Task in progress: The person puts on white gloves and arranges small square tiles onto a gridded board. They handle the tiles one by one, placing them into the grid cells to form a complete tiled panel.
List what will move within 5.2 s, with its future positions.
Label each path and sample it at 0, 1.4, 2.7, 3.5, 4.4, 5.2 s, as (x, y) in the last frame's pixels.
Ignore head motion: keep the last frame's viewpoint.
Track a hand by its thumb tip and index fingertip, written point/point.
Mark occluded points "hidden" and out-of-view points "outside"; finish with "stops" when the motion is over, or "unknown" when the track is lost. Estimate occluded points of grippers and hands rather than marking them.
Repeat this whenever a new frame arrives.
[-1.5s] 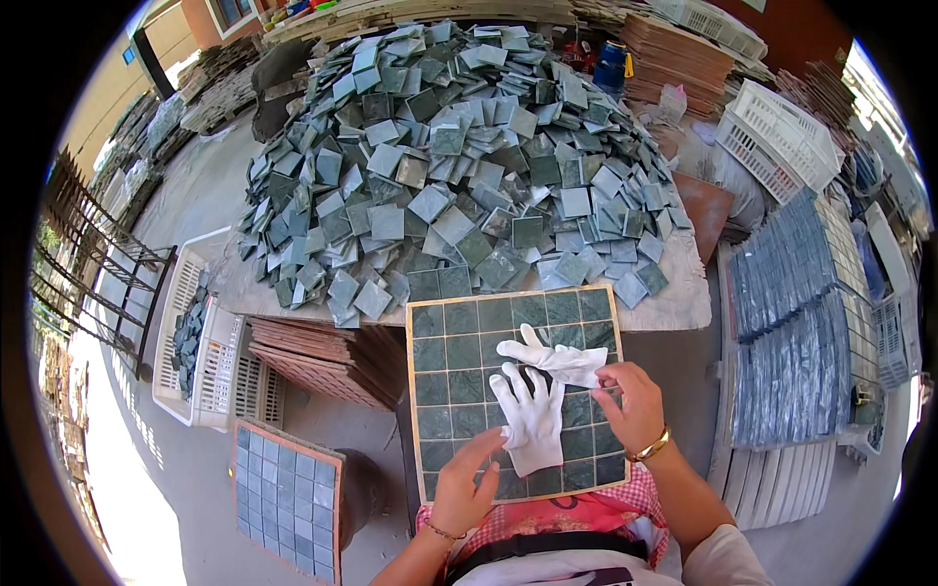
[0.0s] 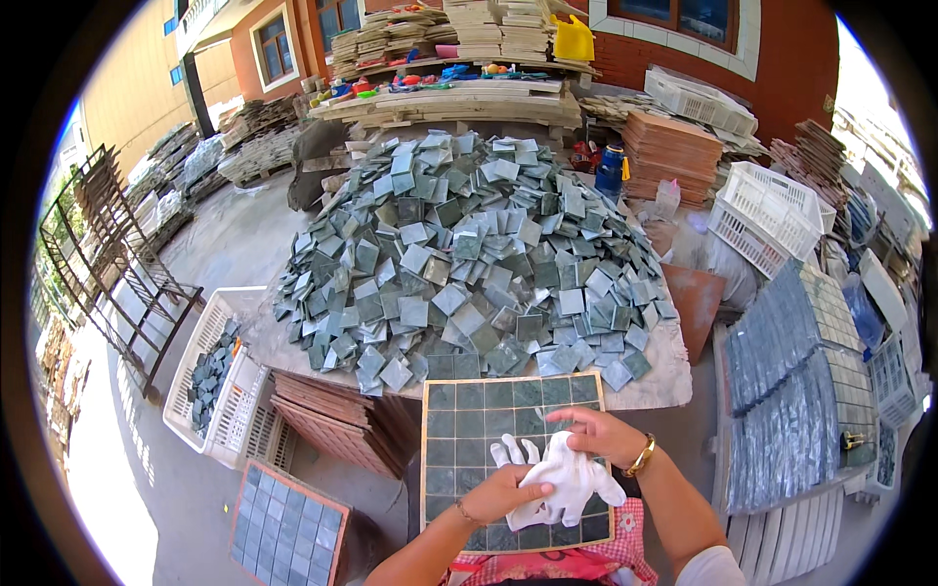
white glove: (572, 478) (548, 431) (528, 424) (542, 438) (571, 449) (576, 498)
left hand: (550, 484)/(551, 488) (553, 457)/(533, 457) (544, 464)/(551, 454) (574, 479)/(580, 467) (588, 502)/(595, 491) (543, 480)/(557, 481)
right hand: (565, 442)/(550, 427) (541, 470)/(536, 467) (555, 436)/(544, 438) (561, 416)/(526, 415) (600, 394)/(548, 419) (632, 438)/(563, 502)

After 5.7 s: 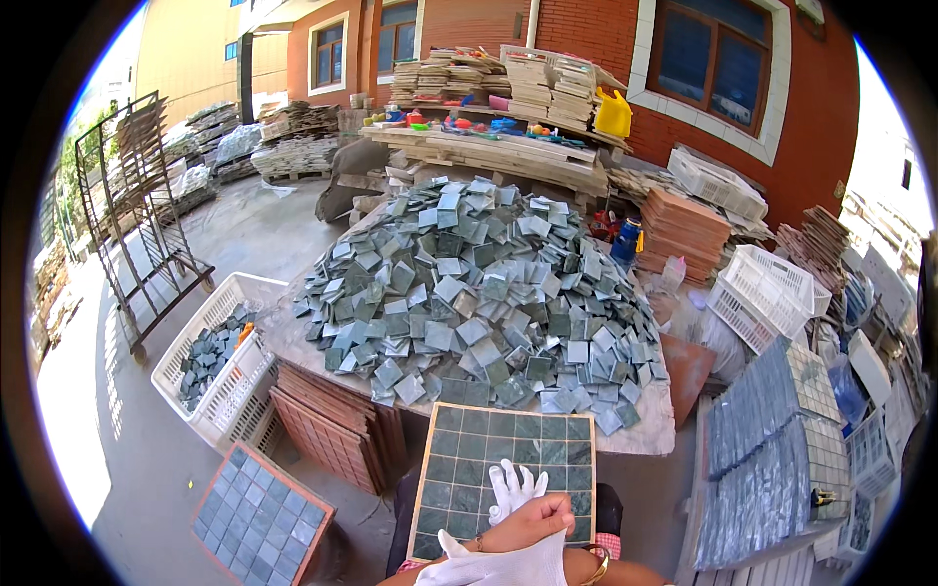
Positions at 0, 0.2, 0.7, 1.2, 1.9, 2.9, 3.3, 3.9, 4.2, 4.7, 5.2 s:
white glove: (506, 564) (514, 562) (555, 484) (570, 475) (563, 479) hidden hidden hidden hidden hidden hidden
left hand: (572, 512)/(558, 522) (568, 516)/(553, 528) (502, 465)/(521, 462) (498, 475)/(493, 471) (572, 563)/(567, 558) (489, 480)/(525, 455) (507, 518)/(523, 472) (467, 495)/(469, 460) (458, 513)/(476, 481) (472, 517)/(498, 490) (486, 559)/(496, 525)
right hand: (606, 566)/(534, 565) outside/(503, 565) (602, 452)/(538, 433) (628, 439)/(573, 407) (574, 444)/(556, 419) (593, 443)/(564, 432) (599, 470)/(572, 464) (523, 544)/(525, 529) (521, 546)/(521, 546) (534, 515)/(525, 510) (504, 526)/(505, 523)

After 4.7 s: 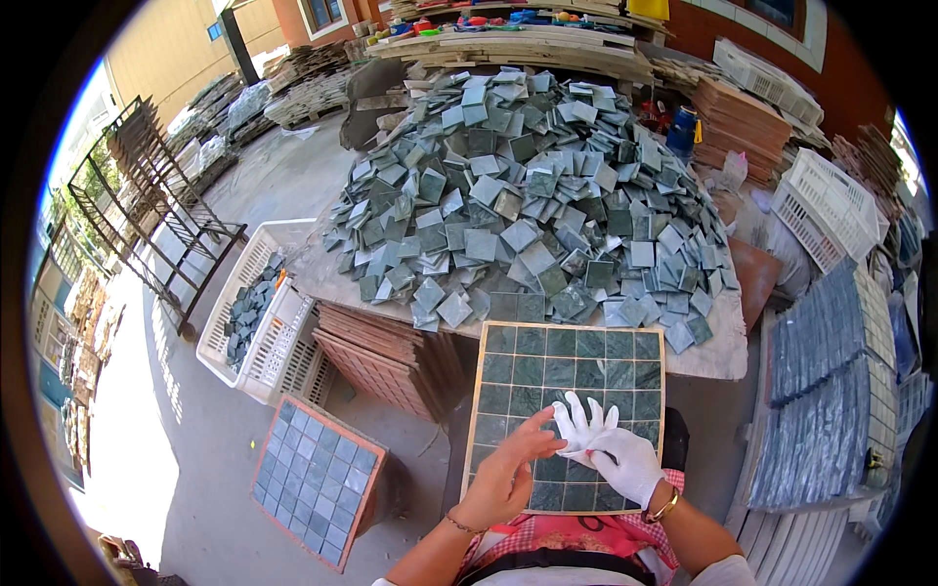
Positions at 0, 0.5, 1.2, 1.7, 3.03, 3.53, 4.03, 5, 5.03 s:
white glove: (582, 431) (577, 437) (540, 450) (517, 444) (491, 450) (528, 481) (545, 466) (523, 443) (527, 449)
left hand: (525, 462)/(553, 432) (541, 504)/(553, 465) (522, 501)/(516, 448) (501, 504)/(485, 441) (515, 452)/(534, 428) (547, 468)/(583, 448) (494, 430)/(588, 420) (496, 421)/(571, 394) (511, 428)/(579, 405)
right hand: (595, 452)/(585, 445) (561, 467)/(562, 464) (519, 500)/(520, 495) (594, 410)/(595, 407) (489, 515)/(489, 513) (563, 456)/(561, 438) (589, 414)/(588, 406) (563, 467)/(550, 457) (562, 468)/(549, 457)

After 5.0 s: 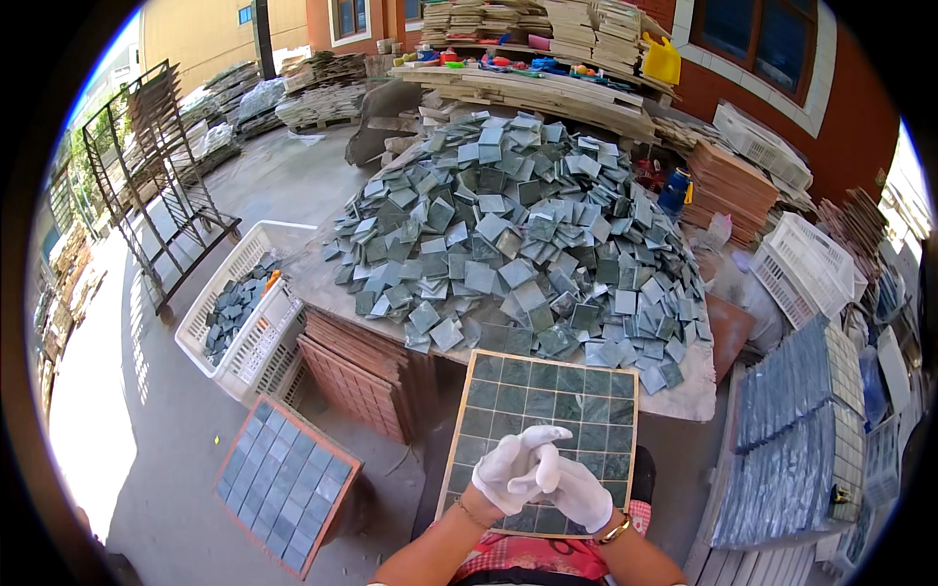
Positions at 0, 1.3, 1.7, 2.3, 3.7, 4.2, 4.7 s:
white glove: (510, 469) (543, 554) (550, 544) (512, 437) hidden hidden hidden
left hand: (505, 442)/(567, 427) (544, 540)/(618, 557) (546, 553)/(624, 534) (542, 429)/(545, 401) (619, 522)/(642, 497) (381, 369)/(372, 385) (377, 381)/(373, 391)
right hand: (541, 490)/(530, 478) (559, 493)/(526, 502) (485, 515)/(480, 507) (513, 500)/(507, 495) (503, 498)/(498, 498) (524, 469)/(518, 475) (519, 484)/(511, 485)

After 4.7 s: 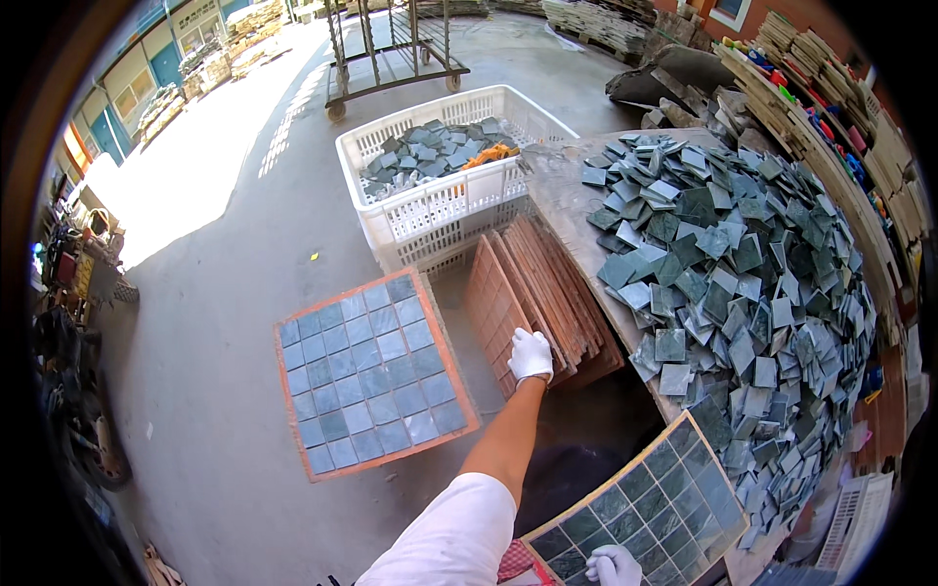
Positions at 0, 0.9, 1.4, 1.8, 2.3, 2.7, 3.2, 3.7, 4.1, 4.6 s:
orange gridded tile tray: (498, 314) (459, 341) (715, 464) (677, 532) (661, 535) (672, 538) (743, 558) (665, 571) (646, 559) (639, 535)
left hand: (537, 333)/(523, 337) (346, 341)/(365, 320) (532, 369)/(509, 257) (557, 509)/(562, 495) (551, 512)/(553, 512) (567, 510)/(570, 508) (679, 502)/(693, 483) (591, 519)/(605, 506) (582, 523)/(585, 507) (584, 488)/(565, 479)
right hand: (607, 556)/(599, 551) (602, 534)/(647, 488) (702, 570)/(706, 549) outside outside outside outside outside outside outside

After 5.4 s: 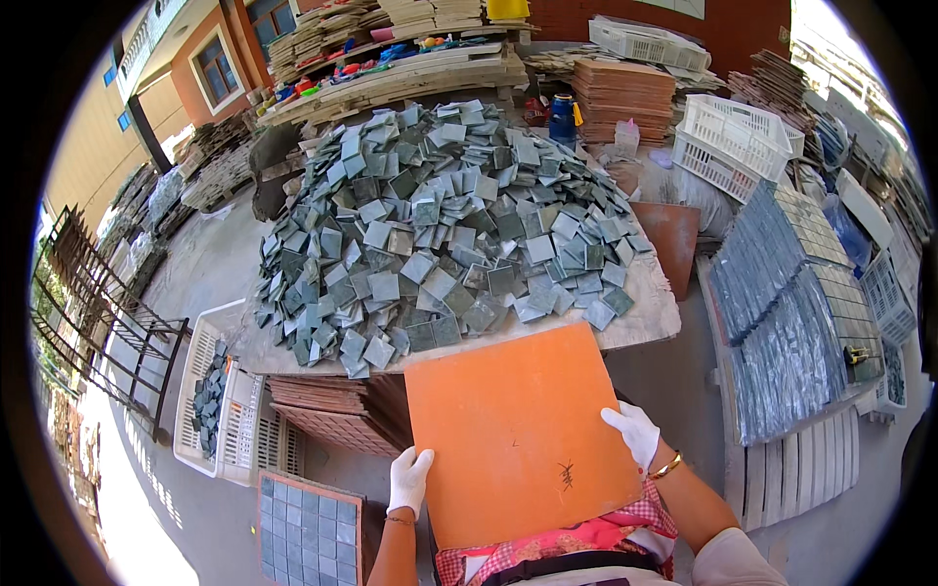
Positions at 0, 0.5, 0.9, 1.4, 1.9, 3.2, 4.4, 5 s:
yellow gridded tile tray: hidden hidden (503, 340) (529, 436) (520, 411) (521, 420) (482, 221) (482, 222)
orange gridded tile tray: (520, 435) (519, 434) (507, 358) hidden hidden hidden (522, 414) (522, 414)
left hand: (429, 449)/(435, 449) (444, 431)/(454, 431) (402, 414)/(406, 389) (442, 460)/(455, 440) (445, 397)/(424, 364) (397, 473)/(402, 441) (498, 305)/(480, 263) (509, 311)/(498, 266)
right hand: (603, 411)/(592, 404) (604, 407)/(585, 402) (637, 357)/(624, 333) (620, 403)/(604, 394) (580, 347)/(584, 304) (612, 430)/(612, 392) (565, 254)/(569, 226) (557, 208)/(549, 184)

